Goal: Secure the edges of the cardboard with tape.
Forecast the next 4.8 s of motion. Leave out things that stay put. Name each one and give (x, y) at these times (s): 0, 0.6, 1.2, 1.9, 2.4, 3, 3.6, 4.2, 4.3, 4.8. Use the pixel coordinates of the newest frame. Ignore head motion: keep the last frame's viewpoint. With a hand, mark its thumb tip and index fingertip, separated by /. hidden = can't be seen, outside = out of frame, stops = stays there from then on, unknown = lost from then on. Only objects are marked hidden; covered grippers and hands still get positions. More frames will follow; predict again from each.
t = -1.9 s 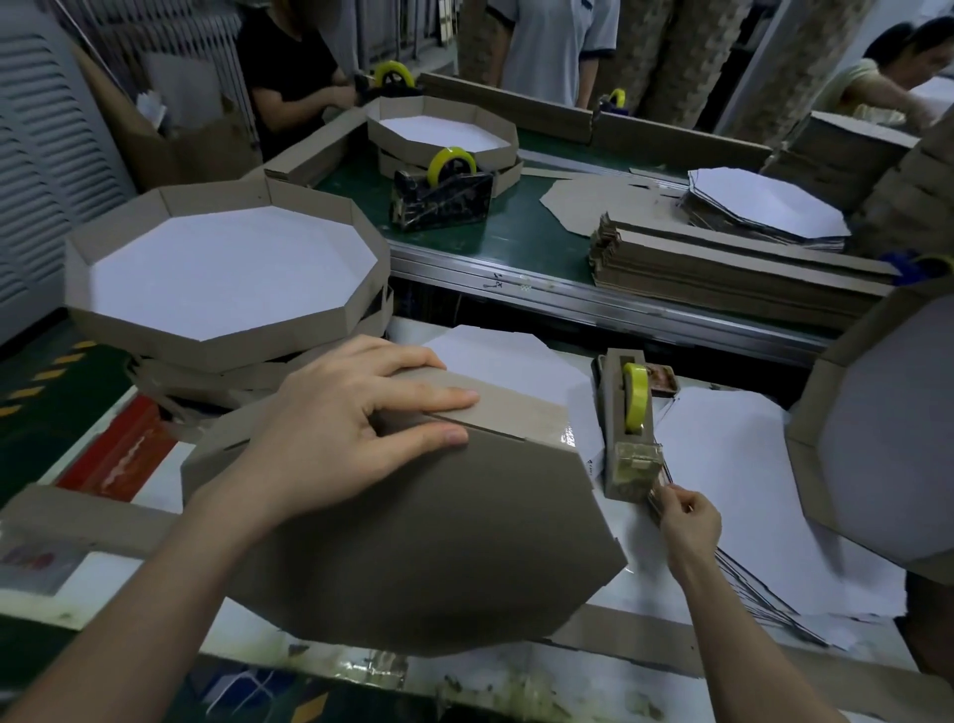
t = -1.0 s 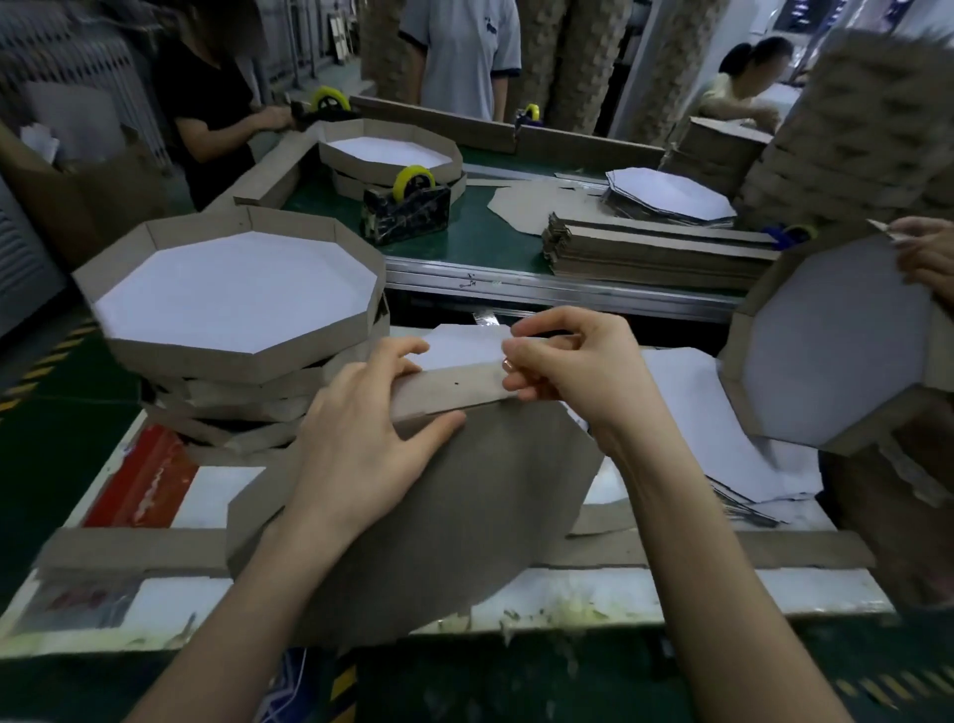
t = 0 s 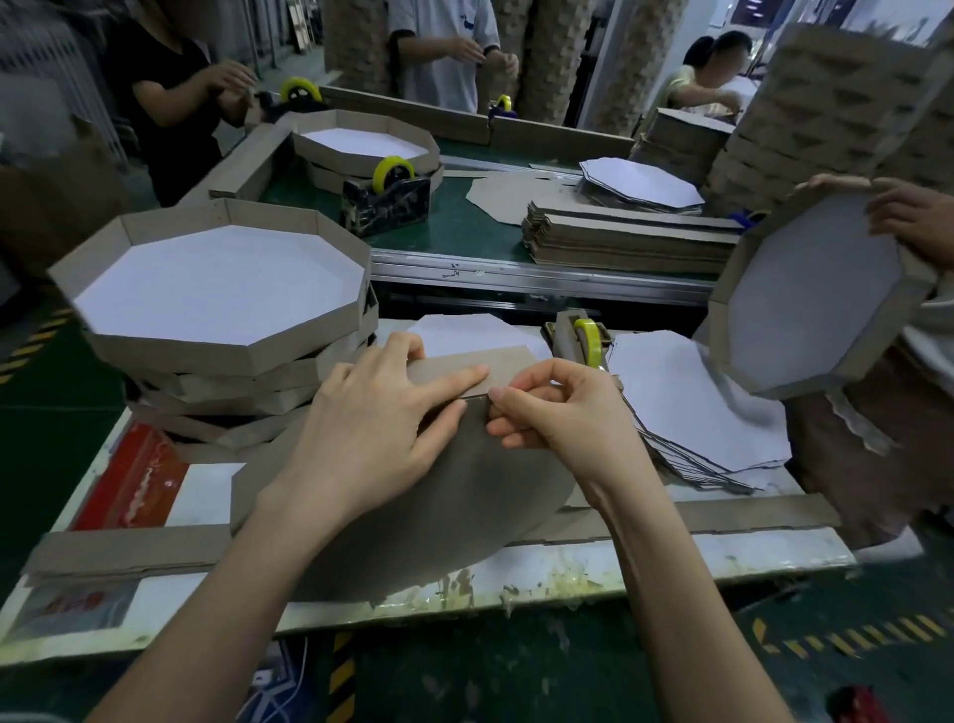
octagonal cardboard tray: (410, 480) (411, 479) (422, 470) (441, 465) (446, 456) (451, 476) (456, 473) (481, 482) (483, 482) (508, 462)
left hand: (458, 393)/(477, 355) (484, 377)/(495, 359) (491, 421)/(475, 336) (528, 424)/(486, 320) (417, 440)/(381, 341) (470, 434)/(458, 370) (473, 431)/(459, 368) (491, 432)/(500, 388) (496, 432)/(508, 391) (530, 398)/(539, 370)
right hand: (492, 391)/(505, 394) (491, 405)/(544, 402) (552, 343)/(555, 346) (538, 364)/(538, 404) (509, 357)/(505, 366) (505, 377)/(500, 388) (505, 378)/(502, 387) (519, 385)/(520, 396) (523, 385)/(522, 398) (614, 352)/(602, 354)

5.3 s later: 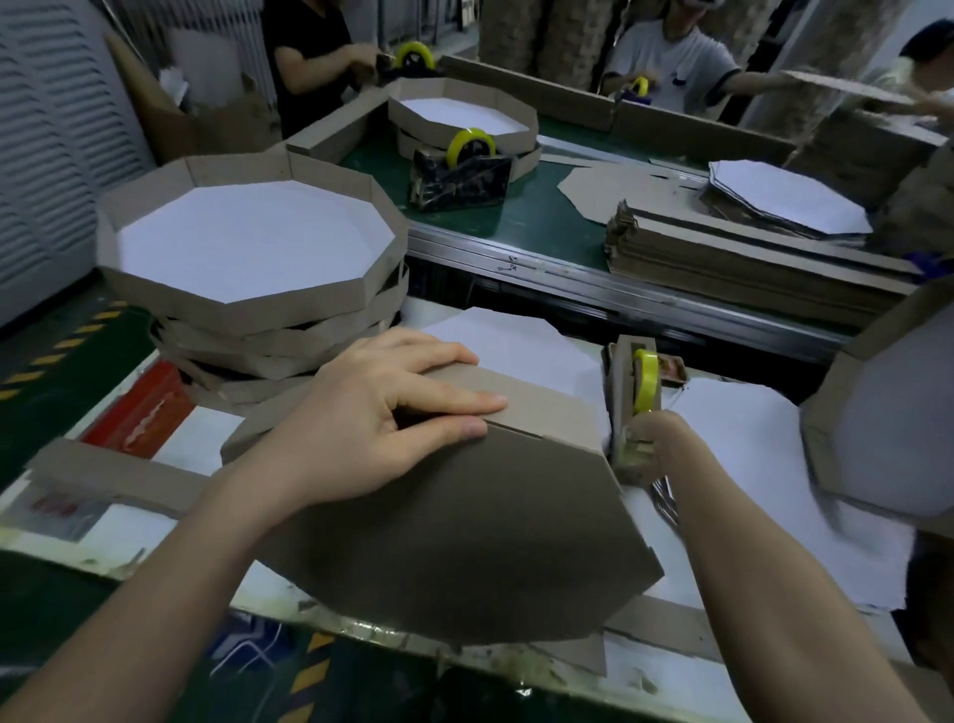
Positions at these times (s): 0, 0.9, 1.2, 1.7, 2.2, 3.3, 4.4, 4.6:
octagonal cardboard tray: (440, 507) (456, 486) (448, 490) (407, 510) (358, 537) (333, 548) (371, 531) (345, 548)
piece of clear tape: hidden (654, 452) (663, 464) (585, 366) (466, 386) (476, 494) hidden hidden
left hand: (483, 417)/(508, 388) (496, 400)/(517, 376) (488, 404)/(512, 378) (452, 422)/(485, 392) (428, 452)/(438, 327) (464, 475)/(478, 446) (469, 527)/(466, 385) (348, 514)/(372, 377)
right hand: (632, 432)/(628, 429) (652, 465)/(644, 466) (662, 476)/(655, 476) (589, 349)/(617, 318) (520, 420)/(471, 400) (468, 527)/(428, 508) (524, 433)/(514, 491) (465, 423)/(487, 445)

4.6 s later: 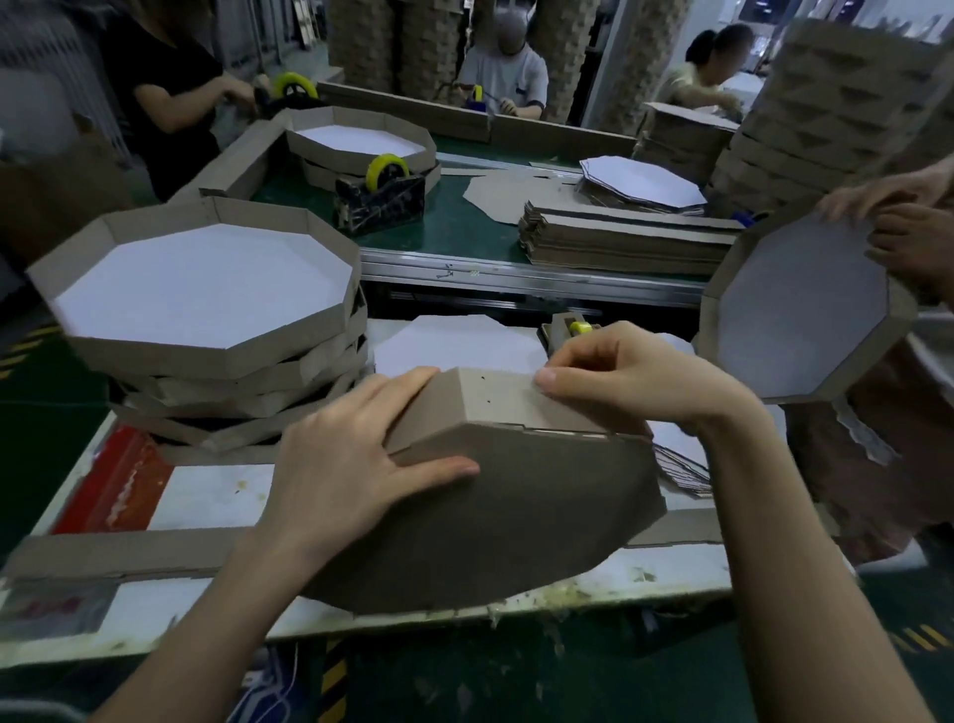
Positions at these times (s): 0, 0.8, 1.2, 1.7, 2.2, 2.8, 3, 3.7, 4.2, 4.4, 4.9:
octagonal cardboard tray: (465, 492) (418, 516) (451, 499) (499, 447) (507, 424) (511, 422) (502, 429) (425, 490) (399, 505) (407, 503) (405, 497)
piece of clear tape: hidden hidden hidden hidden hidden (606, 403) (571, 375) (444, 313) (453, 413) (459, 418) (474, 411)
left hand: (476, 458)/(437, 369) (434, 464)/(431, 394) (493, 425)/(499, 394) (538, 365)/(539, 344) (549, 339)/(545, 328) (554, 338)/(552, 329) (538, 345)/(537, 332) (445, 405)/(437, 373) (439, 410)/(450, 362) (442, 408)/(460, 377) (476, 389)/(475, 372)
right hand: (539, 375)/(536, 398) (476, 408)/(470, 421) (548, 346)/(534, 354) (588, 394)/(599, 396) (594, 371)/(592, 385) (607, 411)/(601, 418) (571, 376)/(565, 377) (481, 321)/(456, 316) (508, 425)/(464, 419) (511, 436)/(466, 430) (495, 431)/(457, 426)

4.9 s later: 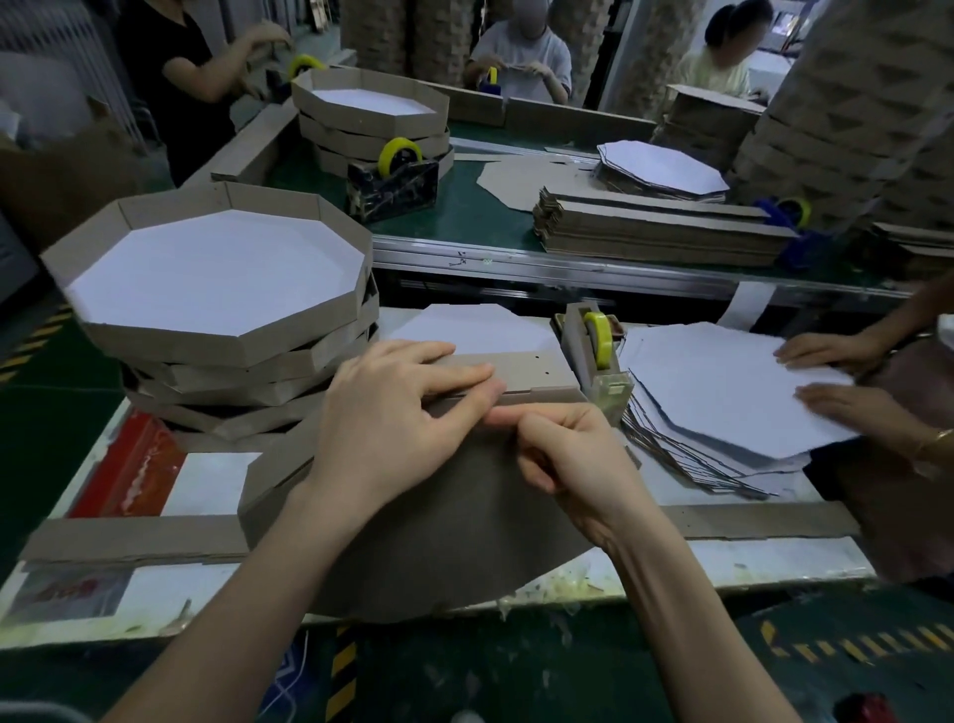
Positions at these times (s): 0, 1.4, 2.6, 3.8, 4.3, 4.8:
octagonal cardboard tray: (420, 489) (435, 488) (404, 492) (492, 439) (519, 418) (526, 418)
left hand: (495, 381)/(494, 362) (567, 430)/(520, 343) (391, 459)/(373, 344) (510, 366)/(516, 340) (536, 343)/(533, 323) (543, 342)/(538, 323)
right hand: (514, 424)/(474, 418) (553, 346)/(538, 400) (424, 395)/(439, 402) (607, 382)/(608, 384) (606, 358)/(606, 370) (619, 405)/(613, 409)

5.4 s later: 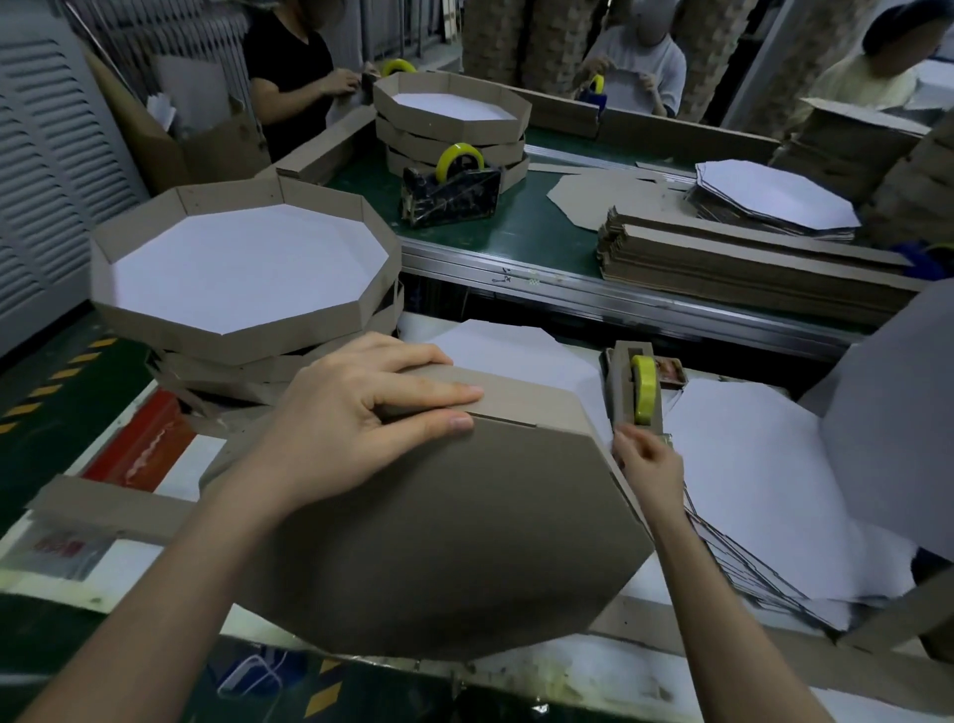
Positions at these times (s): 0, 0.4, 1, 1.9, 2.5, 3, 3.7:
octagonal cardboard tray: (428, 514) (375, 545) (309, 581) (300, 581) (337, 567) (346, 562) (316, 561)
piece of clear tape: (619, 431) (525, 329) (384, 464) (402, 504) hidden hidden hidden
left hand: (465, 413)/(481, 381) (405, 440)/(432, 399) (374, 476)/(375, 383) (411, 483)/(430, 440) (418, 493)/(431, 423) (503, 526)/(495, 388) (259, 536)/(303, 387)
right hand: (619, 437)/(615, 427) (527, 342)/(547, 327) (447, 452)/(386, 472) (436, 531)/(388, 547) (565, 447)/(517, 479) (507, 421)/(495, 440) (440, 415)/(479, 478)

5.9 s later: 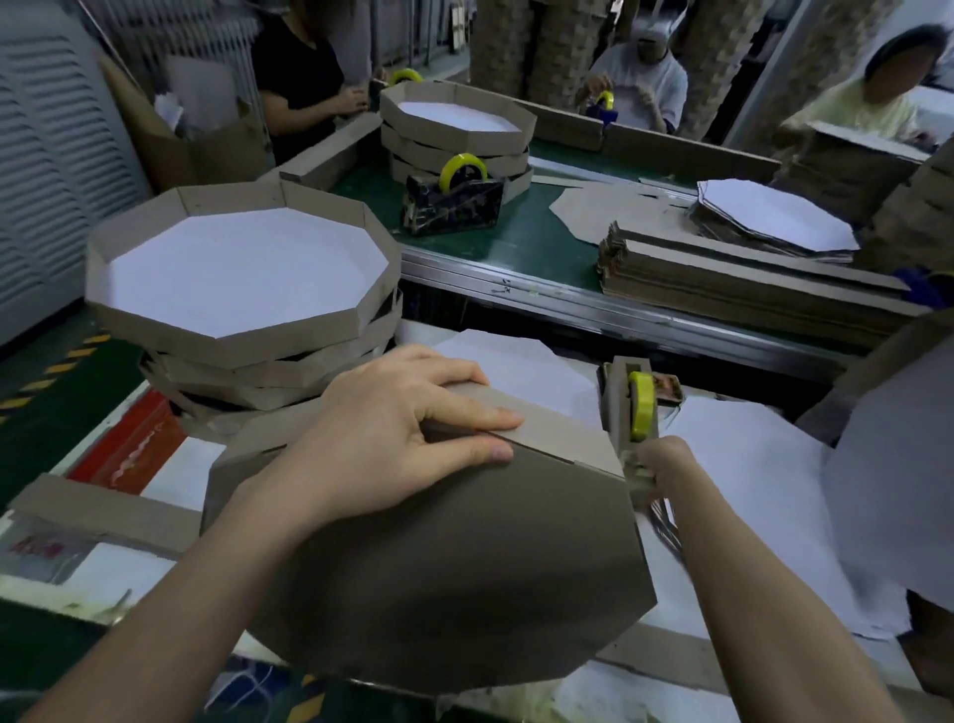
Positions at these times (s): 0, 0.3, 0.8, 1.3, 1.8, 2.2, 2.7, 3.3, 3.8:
octagonal cardboard tray: (432, 537) (446, 531) (445, 534) (422, 533) (385, 541) (323, 567) (297, 600) (291, 605) (307, 599)
piece of clear tape: hidden hidden (657, 475) (658, 488) (565, 373) (445, 338) (437, 506) (421, 545) (431, 515)
left hand: (518, 447)/(532, 414) (531, 435)/(543, 406) (532, 434)/(543, 405) (493, 428)/(509, 398) (442, 440)/(466, 406) (373, 464)/(388, 412) (390, 527)/(416, 375) (368, 526)/(449, 446) (406, 518)/(480, 469)
right hand: (634, 461)/(637, 459) (641, 438)/(640, 449) (654, 489)/(645, 500) (656, 496)/(652, 505) (555, 363)/(596, 321) (493, 377)/(440, 368) (492, 521)/(424, 500) (476, 583)/(401, 557) (470, 567)/(416, 523)

